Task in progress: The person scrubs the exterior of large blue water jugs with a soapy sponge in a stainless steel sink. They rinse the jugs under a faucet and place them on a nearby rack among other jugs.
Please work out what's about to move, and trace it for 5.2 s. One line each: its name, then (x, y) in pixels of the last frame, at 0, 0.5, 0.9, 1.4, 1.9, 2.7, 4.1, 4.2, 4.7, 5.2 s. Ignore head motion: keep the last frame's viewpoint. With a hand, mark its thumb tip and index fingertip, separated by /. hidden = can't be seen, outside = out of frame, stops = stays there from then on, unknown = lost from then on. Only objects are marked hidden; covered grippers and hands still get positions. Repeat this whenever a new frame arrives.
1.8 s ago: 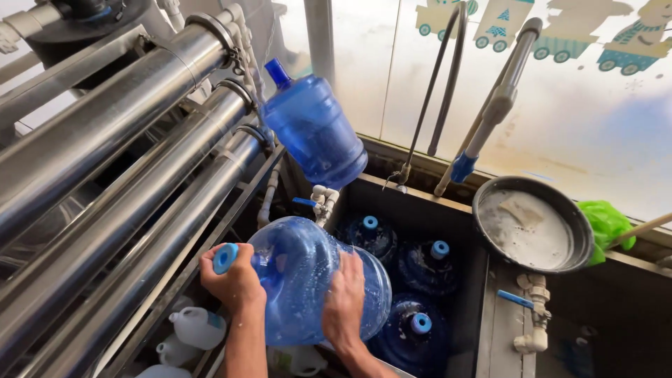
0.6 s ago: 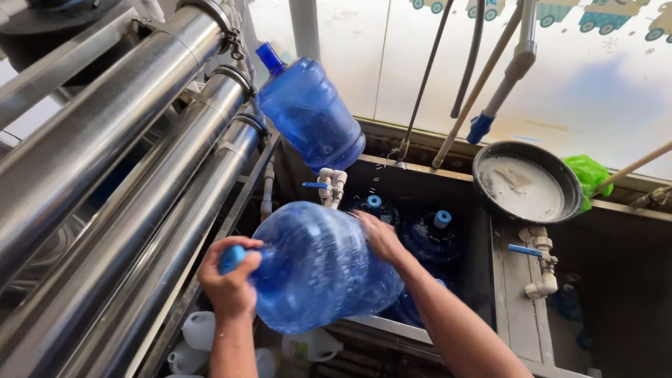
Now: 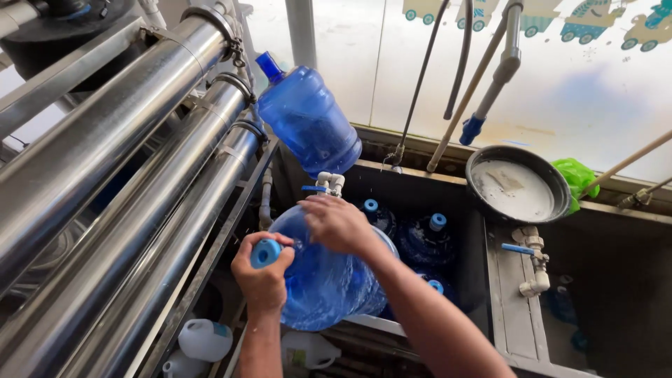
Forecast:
light blue water jug: (326, 271) (314, 270) (308, 273) (344, 275) (317, 278) (308, 275) (319, 268) (324, 268) (392, 230) (420, 224)
left hand: (291, 249)/(279, 240) (227, 247)/(211, 256) (210, 262)/(197, 259) (297, 263)/(276, 254) (224, 260)/(210, 265) (218, 253)/(201, 263) (222, 258)/(219, 265) (232, 252)/(229, 261) (378, 213)/(365, 192) (409, 202)/(400, 175)
right hand: (307, 215)/(300, 204) (315, 264)/(323, 233) (380, 241)/(380, 227) (299, 264)/(285, 241) (366, 272)/(385, 250) (345, 279)/(361, 250) (397, 246)/(396, 237) (407, 279)/(397, 283) (440, 235)/(430, 242) (470, 228)/(456, 234)

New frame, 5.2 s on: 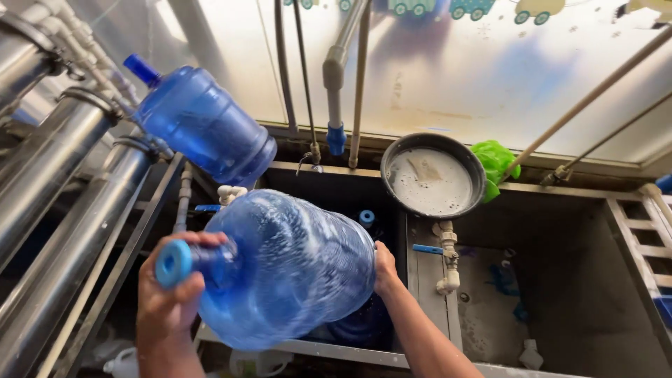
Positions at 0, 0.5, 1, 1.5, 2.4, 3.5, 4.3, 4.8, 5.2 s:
light blue water jug: (286, 268) (318, 249) (336, 249) (357, 271) stops
brown scouring pad: hidden (411, 235) (376, 292) (426, 374) outside outside hidden outside outside
left hand: (200, 283)/(197, 242) (224, 234)/(223, 234) (262, 225)/(265, 242) (357, 305)/(359, 295) outside outside outside outside outside
right hand: (377, 242)/(365, 249) (410, 239)/(409, 239) (374, 296)/(375, 291) outside outside outside unknown

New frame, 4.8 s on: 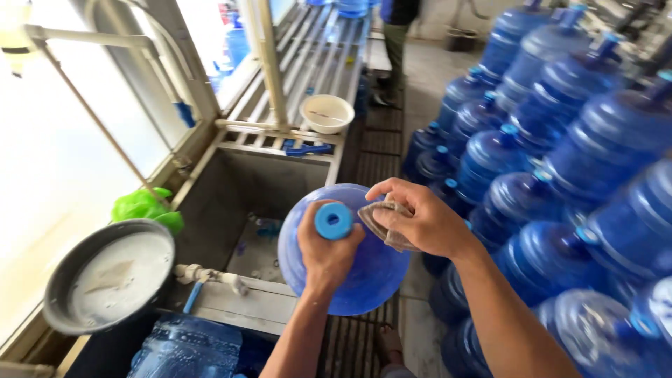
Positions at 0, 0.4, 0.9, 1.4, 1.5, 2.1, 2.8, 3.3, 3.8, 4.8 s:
blue water jug with white neck label: (344, 252) (262, 182) (226, 164) (179, 218) (196, 234) (193, 186) (256, 169) (268, 208) (270, 165) (269, 219)
brown scouring pad: (386, 224) (325, 160) (255, 151) (123, 243) (113, 259) (125, 257) hidden hidden hidden hidden
left hand: (356, 228)/(341, 205) (268, 171)/(245, 161) (225, 180)/(210, 183) (239, 233)/(227, 243) (237, 297)/(248, 257) (212, 238)/(196, 250) (215, 218)/(204, 222) (231, 282)/(224, 308) (246, 211)/(236, 207) (238, 303)/(216, 340)
right hand: (379, 213)/(366, 198) (318, 152)/(309, 153) (254, 144)/(247, 145) (125, 240)/(127, 239) (120, 258)/(119, 253) (151, 249)/(148, 250) (234, 216)/(205, 223) (277, 199)/(262, 195) (202, 208)/(201, 225) (248, 207)/(234, 214)

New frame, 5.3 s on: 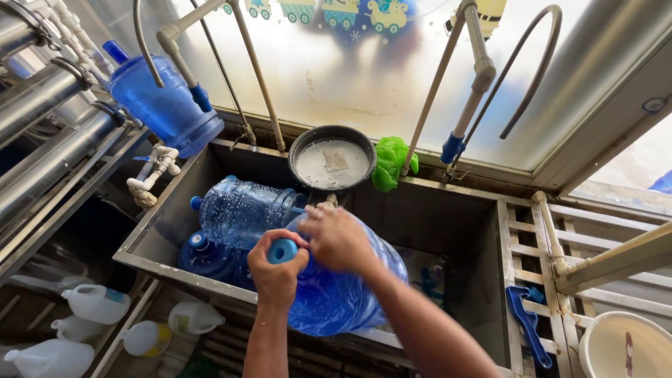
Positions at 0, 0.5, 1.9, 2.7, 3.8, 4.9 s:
blue water jug with white neck label: (336, 278) (316, 270) (317, 274) (335, 271) (318, 282) (350, 274)
left hand: (306, 253)/(299, 241) (239, 243)/(216, 239) (238, 257)/(220, 242) (297, 262)/(283, 244) (223, 257)/(206, 259) (301, 251)/(282, 244)
right hand: (305, 242)/(296, 225) (359, 272)/(370, 250) (363, 240)/(355, 232) (341, 209)/(322, 202) (403, 269)/(404, 256) (431, 251)/(421, 266)

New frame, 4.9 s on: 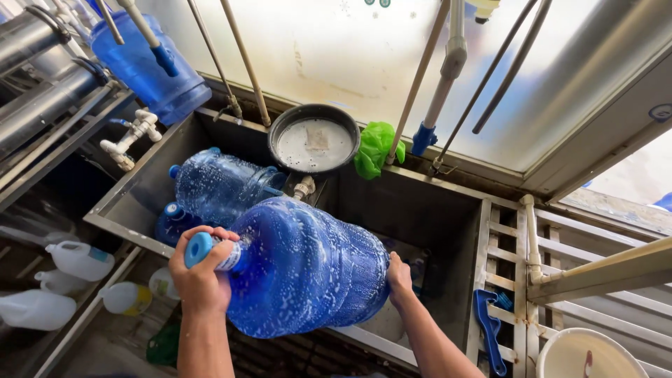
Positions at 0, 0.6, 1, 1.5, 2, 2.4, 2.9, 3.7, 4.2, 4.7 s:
blue water jug with white neck label: (302, 268) (212, 296) (114, 201) (189, 125) (206, 130) (193, 118) (256, 142) stops
brown scouring pad: hidden (372, 274) (339, 241) (264, 196) (277, 217) (283, 220) (277, 217) (295, 260) (386, 315) outside
left hand: (229, 242)/(210, 233) (89, 320)/(45, 294) outside (102, 100)/(104, 100) (137, 98)/(115, 108) (164, 122)/(142, 105) (197, 175)/(197, 165) (241, 201)/(247, 199) (336, 277)/(352, 260) outside
right hand: (394, 253)/(382, 266) (375, 270)/(371, 269) (342, 222)/(342, 226) (269, 180)/(268, 185) (283, 211)/(285, 211) (287, 214)/(292, 212) (280, 218)/(277, 222) (303, 252)/(306, 252) (397, 318)/(399, 306) outside

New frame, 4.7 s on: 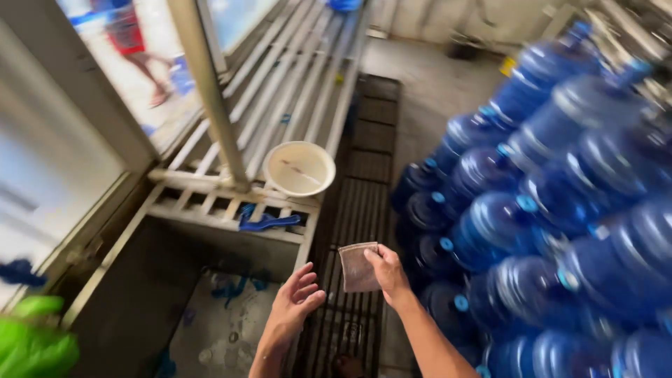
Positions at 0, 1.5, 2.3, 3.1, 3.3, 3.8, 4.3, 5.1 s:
brown scouring pad: (359, 267) outside outside (389, 351) (318, 318) outside outside hidden
left hand: (322, 294)/(311, 265) outside outside (278, 360)/(250, 363) outside outside outside outside
right hand: (367, 252)/(365, 257) outside outside (395, 322)/(390, 327) (316, 282)/(314, 289) outside outside outside

